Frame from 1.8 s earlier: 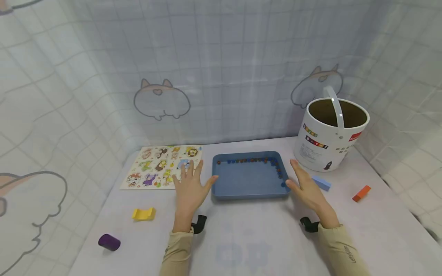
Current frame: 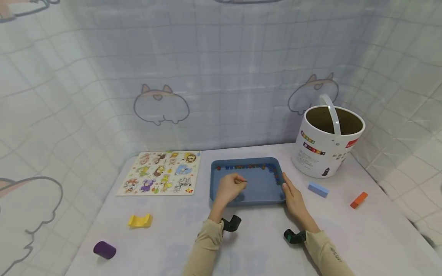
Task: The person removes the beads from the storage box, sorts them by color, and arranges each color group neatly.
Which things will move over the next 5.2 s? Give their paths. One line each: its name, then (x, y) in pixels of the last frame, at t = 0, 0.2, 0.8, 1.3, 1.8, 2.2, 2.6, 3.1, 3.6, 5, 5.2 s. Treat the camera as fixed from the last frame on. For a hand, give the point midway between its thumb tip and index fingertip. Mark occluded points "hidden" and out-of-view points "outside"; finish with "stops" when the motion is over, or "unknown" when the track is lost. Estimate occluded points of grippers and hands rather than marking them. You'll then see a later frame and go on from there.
blue glass bead: hidden hidden (226, 188) (259, 217) (268, 222) (275, 226) stops
left hand: (242, 184) (228, 185) (222, 189) (254, 221) (273, 228) (268, 194) (267, 176) (274, 184) (267, 174) (274, 249) (275, 246)

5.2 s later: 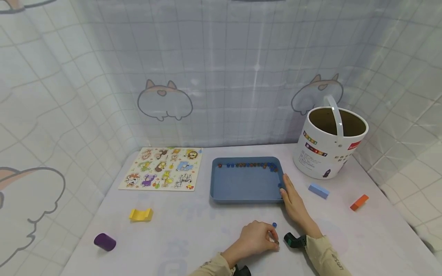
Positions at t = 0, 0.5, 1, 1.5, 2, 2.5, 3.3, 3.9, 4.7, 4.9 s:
red glass bead: hidden hidden hidden hidden (271, 185) (262, 214) (266, 241) stops
blue glass bead: hidden hidden hidden hidden hidden hidden hidden hidden (267, 185) (269, 196)
left hand: (273, 245) (272, 193) (273, 198) (274, 197) (266, 190) (258, 216) (263, 198) (276, 198) (264, 188) (265, 200)

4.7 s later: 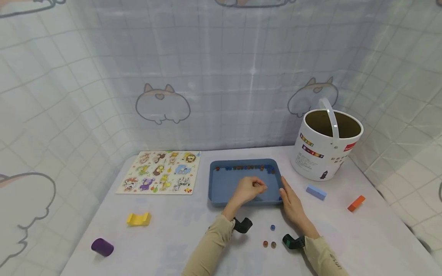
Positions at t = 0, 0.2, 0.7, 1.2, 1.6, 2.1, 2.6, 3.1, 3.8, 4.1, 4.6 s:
blue glass bead: (265, 187) (266, 197) (266, 226) stops
blue glass bead: hidden hidden hidden hidden hidden hidden (259, 192) (261, 225) stops
left hand: (262, 190) (263, 201) (262, 229) (265, 200) (273, 199) (274, 197) (255, 195) (254, 228) (262, 181) (262, 171) (266, 174)

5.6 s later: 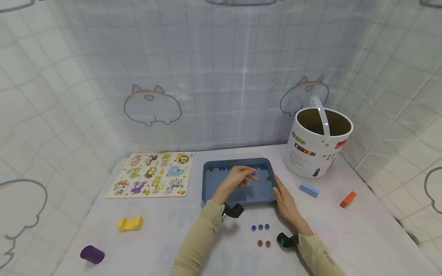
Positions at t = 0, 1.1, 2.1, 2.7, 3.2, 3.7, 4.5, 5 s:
amber glass bead: hidden hidden hidden (258, 194) (253, 236) (253, 244) stops
left hand: (250, 172) (247, 217) (267, 200) (255, 198) (248, 241) (251, 241) (251, 169) (251, 166)

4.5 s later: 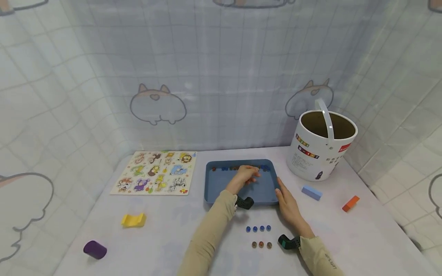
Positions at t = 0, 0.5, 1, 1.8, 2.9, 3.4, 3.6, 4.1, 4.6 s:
red glass bead: hidden hidden hidden (252, 210) (248, 244) stops
left hand: (254, 170) (254, 167) (253, 175) (248, 211) (250, 184) (258, 172) (261, 173) (267, 173) (260, 179)

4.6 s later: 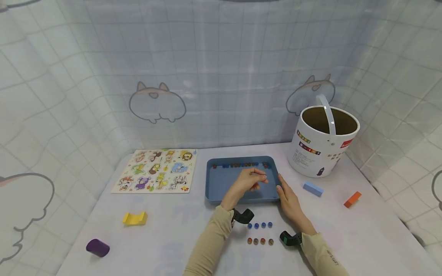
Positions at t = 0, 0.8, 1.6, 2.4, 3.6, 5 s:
left hand: (261, 176) (238, 226) (247, 178) (263, 168) (267, 178) (230, 225)

